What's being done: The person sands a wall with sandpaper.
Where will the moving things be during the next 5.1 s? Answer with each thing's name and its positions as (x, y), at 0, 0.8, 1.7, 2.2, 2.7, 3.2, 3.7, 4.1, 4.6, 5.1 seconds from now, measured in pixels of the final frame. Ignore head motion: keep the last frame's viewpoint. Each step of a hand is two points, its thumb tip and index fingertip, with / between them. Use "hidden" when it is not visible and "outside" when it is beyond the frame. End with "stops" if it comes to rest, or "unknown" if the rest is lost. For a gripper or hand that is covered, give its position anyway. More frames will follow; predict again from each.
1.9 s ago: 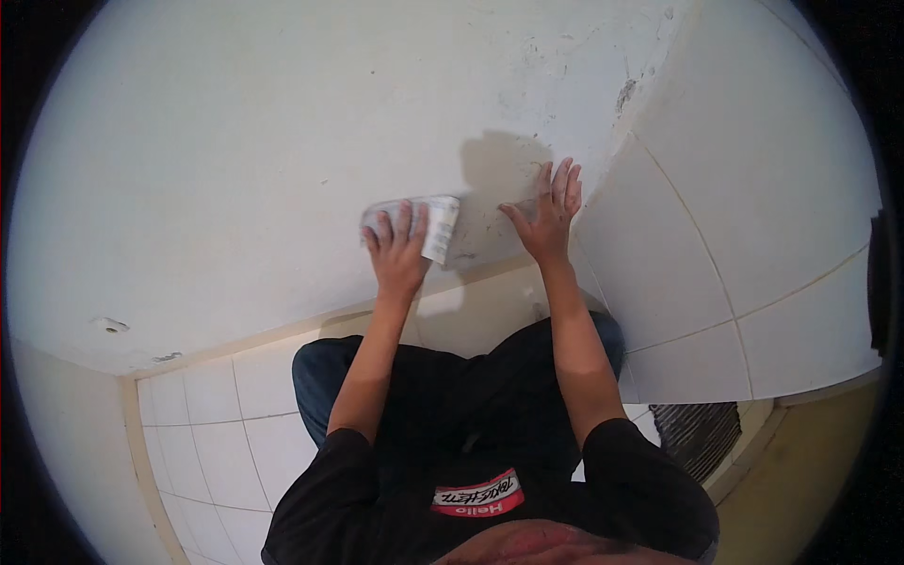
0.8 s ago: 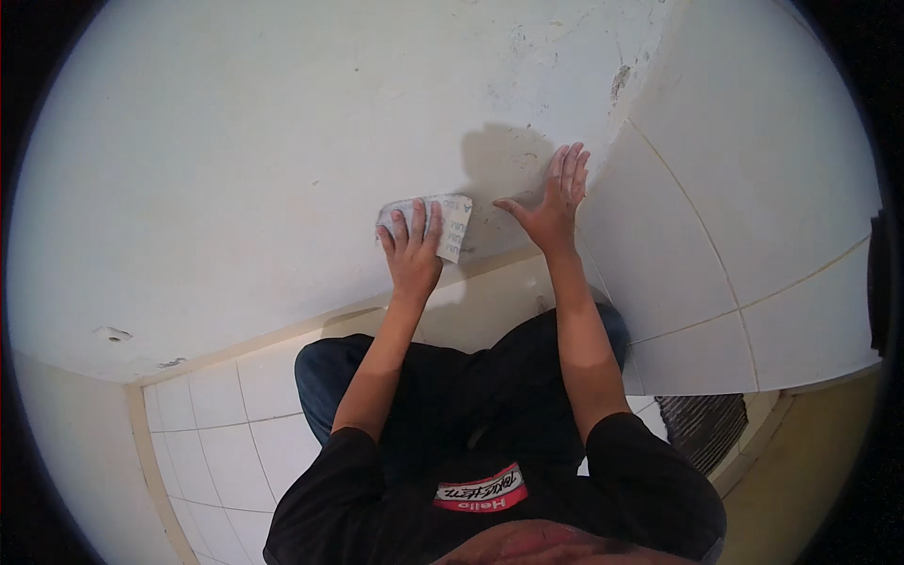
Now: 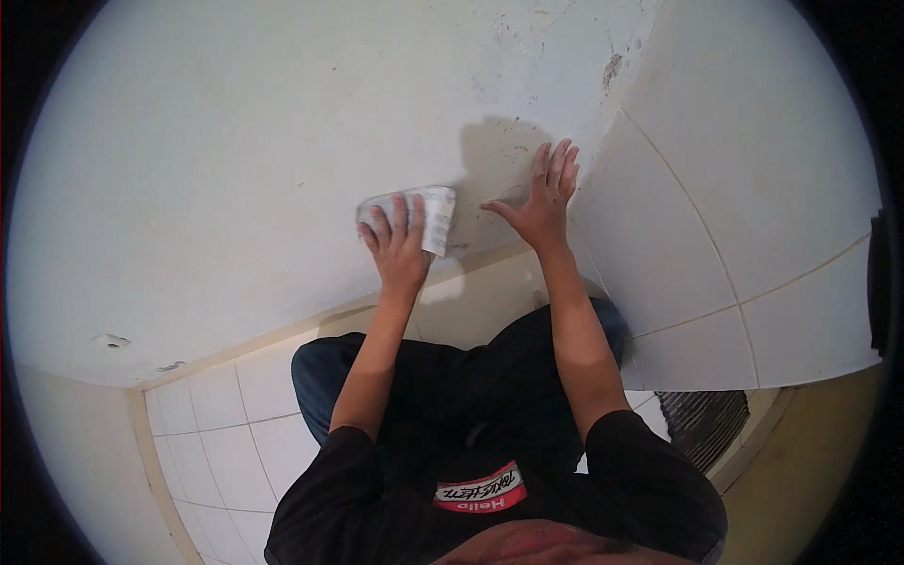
folded white sandpaper sheet: (411, 218) (426, 225) (428, 226) (408, 218) (448, 238) (400, 212) (448, 235) (392, 211) (448, 235) (431, 222)
left hand: (417, 231)/(415, 199) (415, 241)/(422, 206) (420, 239)/(427, 206) (411, 233)/(410, 199) (435, 253)/(449, 221) (412, 226)/(399, 195) (435, 250)/(452, 219) (405, 224)/(392, 192) (434, 251)/(450, 220) (422, 235)/(431, 204)

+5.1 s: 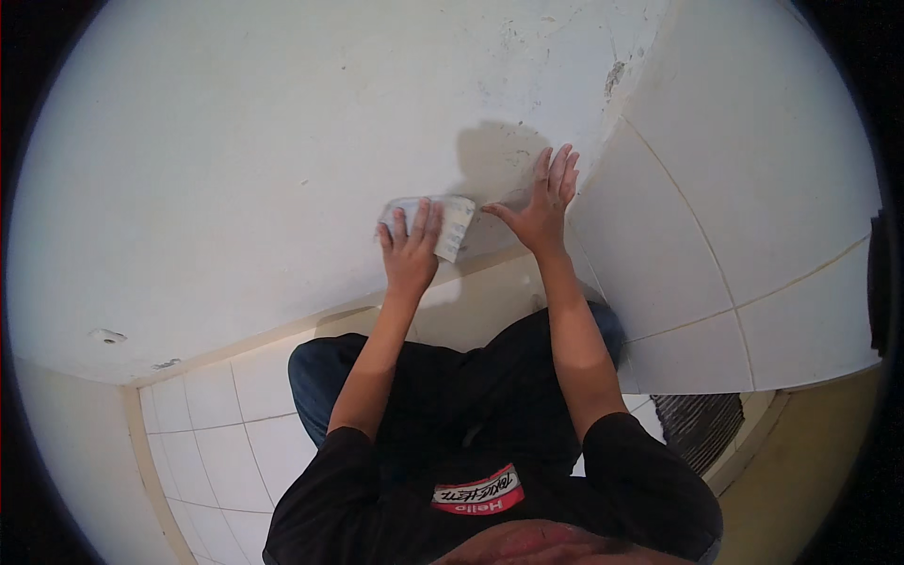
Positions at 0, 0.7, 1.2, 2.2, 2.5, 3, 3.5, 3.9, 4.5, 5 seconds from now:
folded white sandpaper sheet: (432, 225) (410, 216) (446, 236) (435, 231) (417, 218) (448, 237) (435, 232) (443, 236) (451, 242) (414, 219)
left hand: (423, 238)/(432, 206) (412, 231)/(409, 198) (433, 250)/(452, 220) (429, 246)/(440, 213) (417, 236)/(414, 198) (437, 252)/(452, 221) (426, 243)/(430, 211) (433, 252)/(447, 219) (439, 257)/(452, 226) (415, 234)/(408, 197)

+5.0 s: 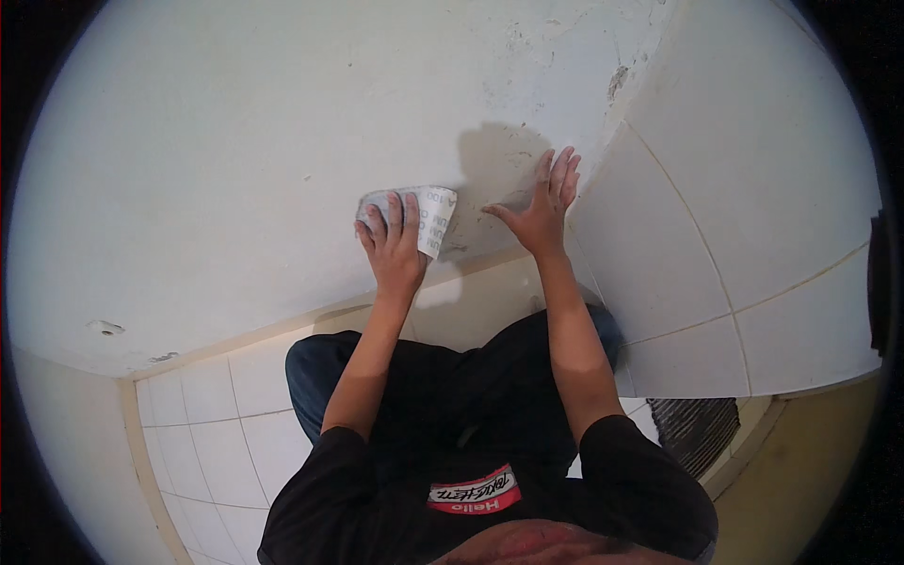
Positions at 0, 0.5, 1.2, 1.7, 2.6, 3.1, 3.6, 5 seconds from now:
folded white sandpaper sheet: (412, 218) (451, 239) (436, 229) (431, 225) (422, 222) (456, 243) (415, 219) (450, 241)
left hand: (413, 233)/(408, 196) (437, 255)/(454, 223) (424, 245)/(434, 209) (421, 241)/(431, 206) (421, 236)/(422, 201) (443, 256)/(458, 226) (425, 233)/(406, 196) (439, 254)/(455, 225)

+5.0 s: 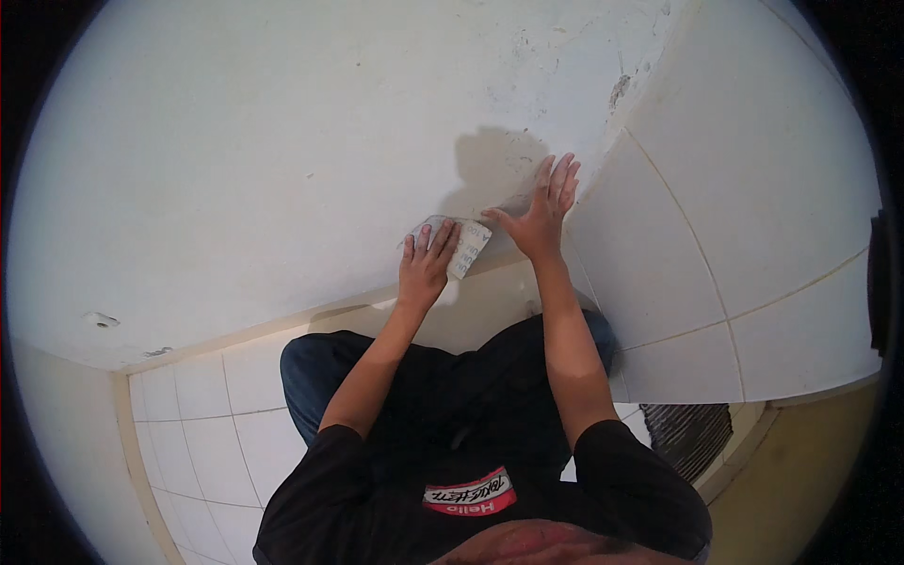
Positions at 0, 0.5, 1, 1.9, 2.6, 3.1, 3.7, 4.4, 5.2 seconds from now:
folded white sandpaper sheet: (449, 243) (421, 220) (452, 243) (453, 246) (448, 237) (443, 233) (456, 245) (432, 225) (427, 223)
left hand: (438, 256)/(455, 228) (414, 237)/(421, 199) (439, 257)/(457, 227) (440, 259)/(459, 231) (435, 252)/(451, 221) (430, 246)/(443, 213) (445, 258)/(461, 229) (423, 240)/(429, 204) (420, 237)/(427, 204)

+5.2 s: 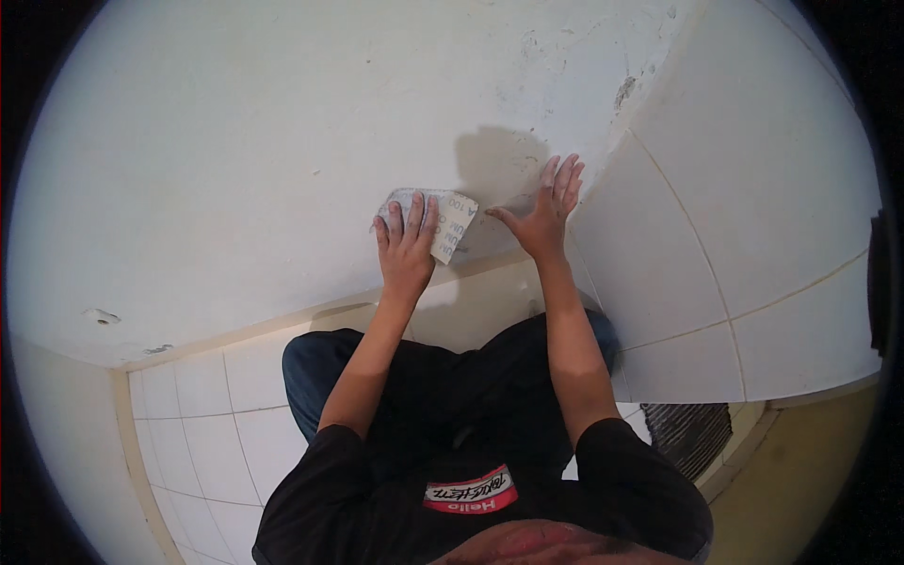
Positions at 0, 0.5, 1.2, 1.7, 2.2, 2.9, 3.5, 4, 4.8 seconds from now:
folded white sandpaper sheet: (431, 222) (455, 243) (451, 232) (453, 239) (445, 232) (431, 225) (446, 236) (440, 230) (436, 223)
left hand: (424, 235)/(431, 202) (443, 255)/(460, 228) (438, 246)/(453, 214) (439, 252)/(459, 222) (433, 246)/(448, 214) (423, 236)/(430, 203) (433, 249)/(449, 220) (428, 242)/(440, 208) (424, 236)/(436, 202)

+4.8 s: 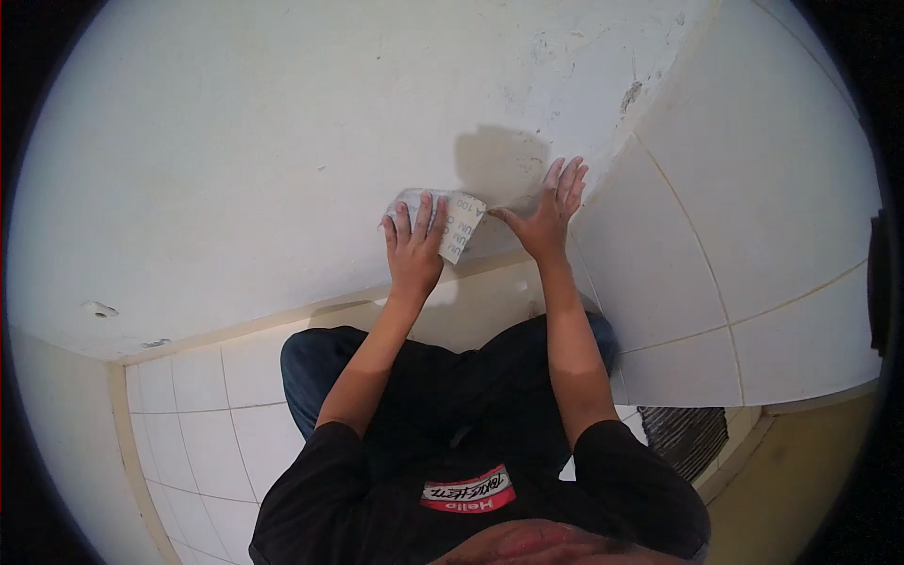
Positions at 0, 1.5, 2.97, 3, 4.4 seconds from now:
folded white sandpaper sheet: (439, 222) (462, 246) (444, 228) (448, 231) (450, 235)
left hand: (427, 235)/(440, 201) (448, 258)/(468, 229) (431, 242)/(441, 209) (435, 245)/(447, 213) (436, 248)/(449, 217)

